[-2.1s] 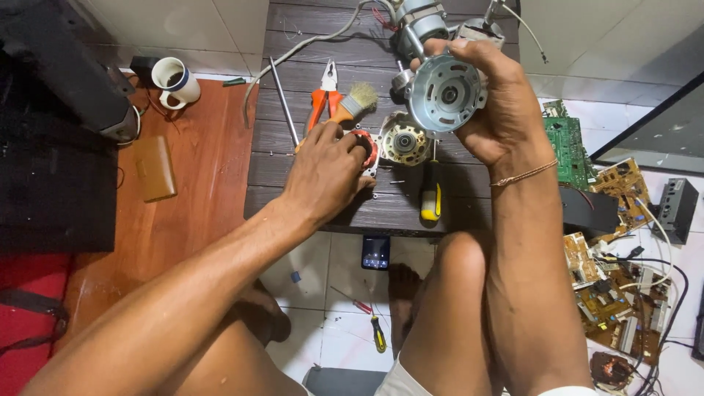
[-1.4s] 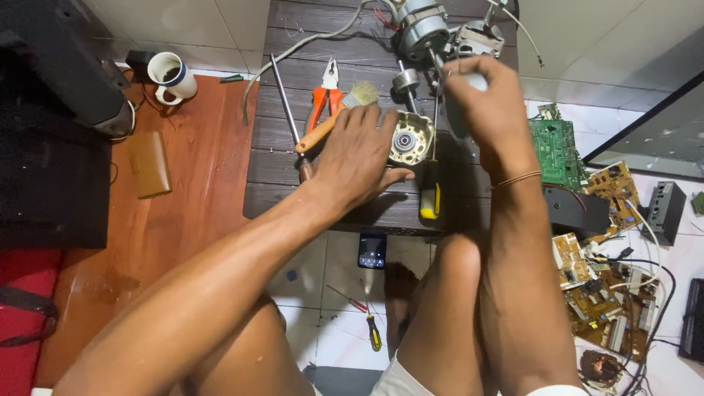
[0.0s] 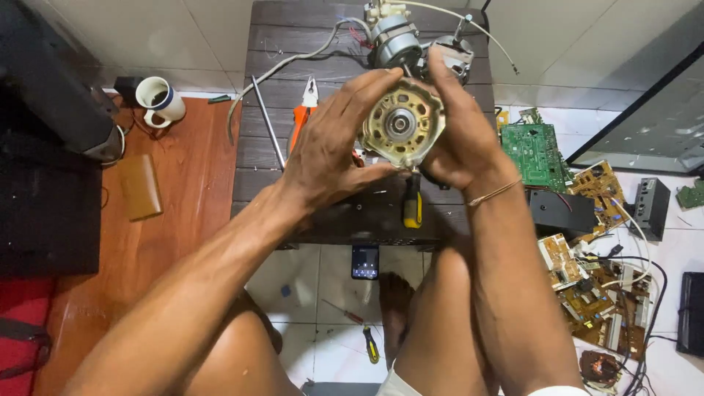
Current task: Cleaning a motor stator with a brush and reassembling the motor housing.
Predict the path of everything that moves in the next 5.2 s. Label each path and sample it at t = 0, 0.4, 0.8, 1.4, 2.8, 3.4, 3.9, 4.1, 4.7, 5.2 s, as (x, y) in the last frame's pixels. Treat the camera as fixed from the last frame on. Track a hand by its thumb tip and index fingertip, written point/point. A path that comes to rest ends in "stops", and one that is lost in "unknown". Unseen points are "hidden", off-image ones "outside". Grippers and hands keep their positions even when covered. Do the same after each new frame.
tarnished cream-silver motor end cover: (401, 122) (438, 90) (433, 91) (393, 97) (388, 104) (385, 108) (382, 108) (381, 106) (399, 120) (393, 115)
motor stator with orange windings: (348, 165) (348, 165) (351, 162) (353, 117) (356, 122) (351, 123) (351, 123) (351, 123) (374, 137) (367, 139)
left hand: (399, 170)/(398, 77) (362, 207)/(356, 110) (364, 195)/(349, 144) (388, 156)/(353, 69) (367, 158)/(359, 72) (361, 161)/(356, 73) (370, 162)/(354, 75) (374, 164)/(354, 75) (379, 160)/(384, 78) (377, 168)/(367, 73)
right hand: (440, 55)/(387, 85) (481, 45)/(430, 44) (474, 48)/(425, 46) (412, 64)/(378, 56) (393, 83)/(354, 63) (387, 84)/(348, 72) (384, 85)/(348, 73) (386, 83)/(342, 73) (413, 79)/(369, 89) (403, 82)/(362, 90)

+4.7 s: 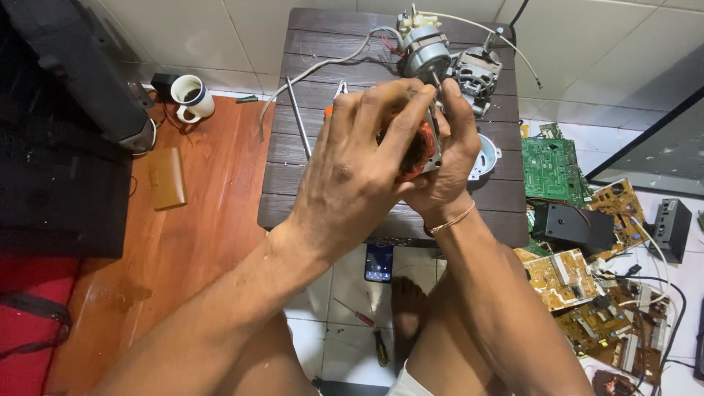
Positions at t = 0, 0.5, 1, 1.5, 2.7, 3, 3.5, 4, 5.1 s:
blue-silver motor end cover with rod: (483, 158) (483, 158) (483, 158) (483, 158) (517, 136) (516, 121) (514, 88) (479, 73) (390, 111)
tarnished cream-silver motor end cover: (437, 128) (432, 122) (424, 122) (400, 131) (351, 106) (347, 109) (349, 118) (345, 140) (348, 171)
motor stator with orange windings: (412, 143) (406, 144) (398, 143) (373, 137) (330, 114) (322, 113) (323, 122) (330, 149) (344, 170)
left hand: (414, 165)/(431, 86) (410, 174)/(414, 80) (409, 174)/(398, 83) (386, 174)/(380, 93) (352, 149)/(322, 78) (357, 147)/(337, 105) (354, 157)/(333, 108) (341, 181)/(320, 109) (345, 209)/(335, 131)
right hand: (455, 89)/(411, 96) (445, 91)/(404, 97) (440, 94)/(379, 78) (421, 99)/(364, 92) (515, 173)/(531, 120) (524, 158)/(528, 102) (521, 122)/(532, 45) (516, 103)/(474, 56) (376, 151)/(395, 73)

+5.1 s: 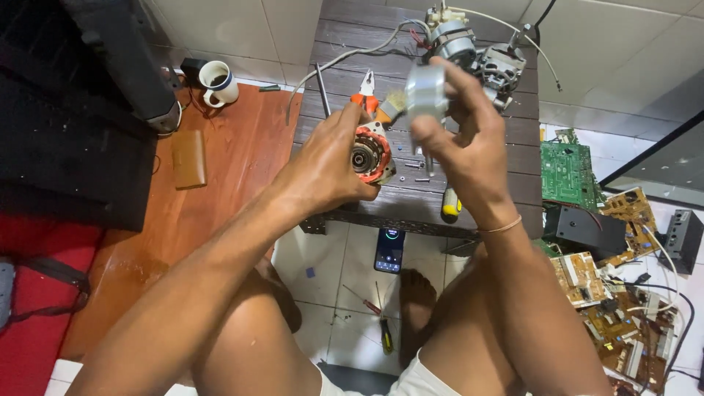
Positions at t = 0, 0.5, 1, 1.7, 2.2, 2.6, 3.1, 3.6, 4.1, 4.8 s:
blue-silver motor end cover with rod: (427, 93) (382, 128) (385, 149) (472, 108) (457, 111) (461, 107) (449, 112) (438, 117) (438, 118) (458, 95)
tarnished cream-silver motor end cover: (374, 156) hidden hidden (407, 105) (384, 96) (394, 101) (386, 97) (394, 100) (396, 103) (380, 117)
motor stator with orange windings: (371, 155) (361, 156) (360, 149) (434, 106) (409, 108) (398, 100) (394, 98) (400, 103) (398, 98) (391, 112)
left hand: (369, 193)/(364, 117) (363, 197)/(357, 122) (368, 203)/(357, 130) (407, 113)/(411, 118) (394, 116)/(399, 117) (377, 104)/(380, 120) (378, 102)/(370, 118) (380, 112)/(391, 95) (380, 95)/(394, 103) (377, 98)/(383, 121)
right hand: (413, 130)/(432, 59) (370, 143)/(387, 112) (353, 175)/(370, 134) (436, 123)/(433, 88) (464, 104)/(448, 87) (498, 72)/(456, 65) (479, 77)/(450, 73) (468, 77)/(423, 68) (472, 75)/(412, 72) (450, 99)/(455, 49)

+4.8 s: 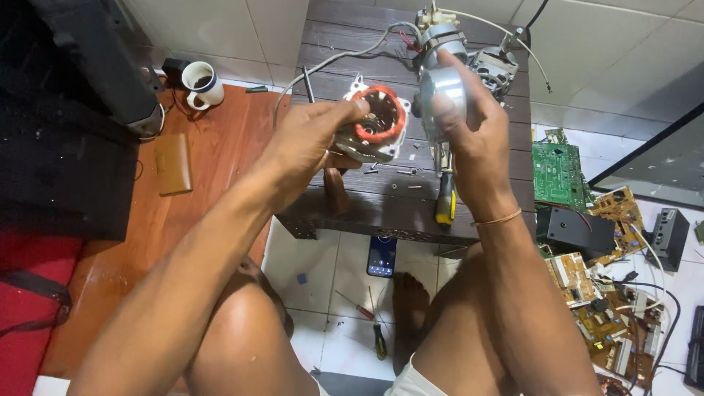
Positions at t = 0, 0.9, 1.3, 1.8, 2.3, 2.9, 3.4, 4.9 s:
blue-silver motor end cover with rod: (442, 103) (404, 127) (404, 127) (403, 120) (401, 118) stops
tarnished cream-silver motor end cover: (363, 126) hidden hidden hidden hidden hidden hidden (371, 87)
motor stator with orange windings: (374, 121) (369, 131) (368, 133) (369, 124) (375, 113) (371, 96) (370, 90) (382, 92)
left hand: (359, 107)/(367, 131) (367, 128)/(368, 123) (368, 130)/(376, 127) (364, 111)/(378, 86) (368, 102)/(384, 76) (353, 103)/(376, 73) (351, 104)/(370, 69) (361, 106)/(377, 76)
right hand: (434, 110)/(438, 57) (381, 181)/(401, 77) (383, 181)/(404, 76) (378, 166)/(404, 72) (374, 163)/(402, 71) (370, 159)/(406, 77) (356, 150)/(423, 81) (366, 146)/(416, 78)

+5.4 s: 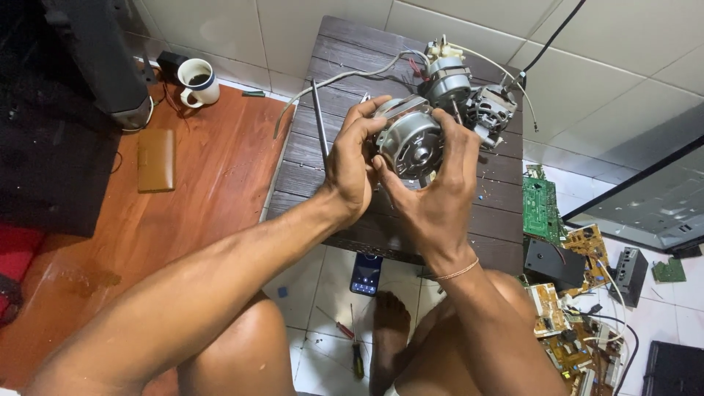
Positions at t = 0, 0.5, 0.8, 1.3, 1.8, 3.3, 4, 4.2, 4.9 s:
blue-silver motor end cover with rod: (414, 146) (422, 145) (427, 142) (455, 132) (474, 135) (423, 138) (427, 139) (427, 141) (419, 141)
tarnished cream-silver motor end cover: (387, 110) (391, 110) (394, 108) (416, 100) (424, 104) (376, 117) (382, 114) (384, 114) hidden
motor stator with orange windings: (400, 117) (402, 119) (407, 118) (434, 112) (450, 114) (394, 116) (401, 114) (401, 114) (393, 116)
left hand: (376, 124)/(392, 96) (370, 110)/(397, 90) (374, 110)/(402, 90) (412, 122)/(410, 76) (429, 144)/(424, 85) (376, 142)/(383, 91) (375, 140)/(391, 98) (375, 139)/(390, 99) (366, 140)/(378, 99)
right hand: (379, 163)/(437, 109) (384, 159)/(441, 112) (393, 157)/(446, 112) (414, 150)/(461, 104) (444, 160)/(475, 95) (388, 158)/(440, 104) (389, 150)/(444, 105) (390, 149)/(445, 106) (385, 158)/(437, 109)

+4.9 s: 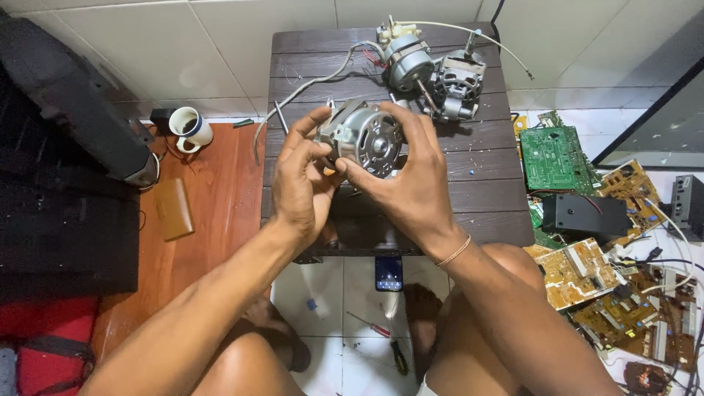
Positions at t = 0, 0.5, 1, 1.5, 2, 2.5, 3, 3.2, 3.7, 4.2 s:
blue-silver motor end cover with rod: (372, 142) (367, 145) (364, 146) (365, 146) (364, 149) (365, 147) (365, 149) (365, 150) (351, 142) (325, 125)
motor stator with orange windings: (344, 122) (340, 124) (339, 124) (340, 123) (340, 125) (342, 124) (342, 126) (341, 126) (324, 156) (323, 158)
left hand: (322, 155)/(326, 110) (323, 155)/(330, 111) (321, 148)/(327, 108) (323, 148)/(328, 107) (325, 148)/(333, 111) (326, 147)/(334, 110) (334, 147)/(336, 112) (334, 145)/(335, 112) (311, 136)/(327, 112) (286, 127)/(310, 128)
right hand: (344, 168)/(379, 106) (345, 173)/(375, 111) (344, 179)/(378, 113) (345, 178)/(377, 112) (343, 175)/(374, 118) (344, 175)/(376, 117) (342, 178)/(375, 120) (337, 177)/(374, 120) (356, 157)/(382, 111) (370, 129)/(355, 130)

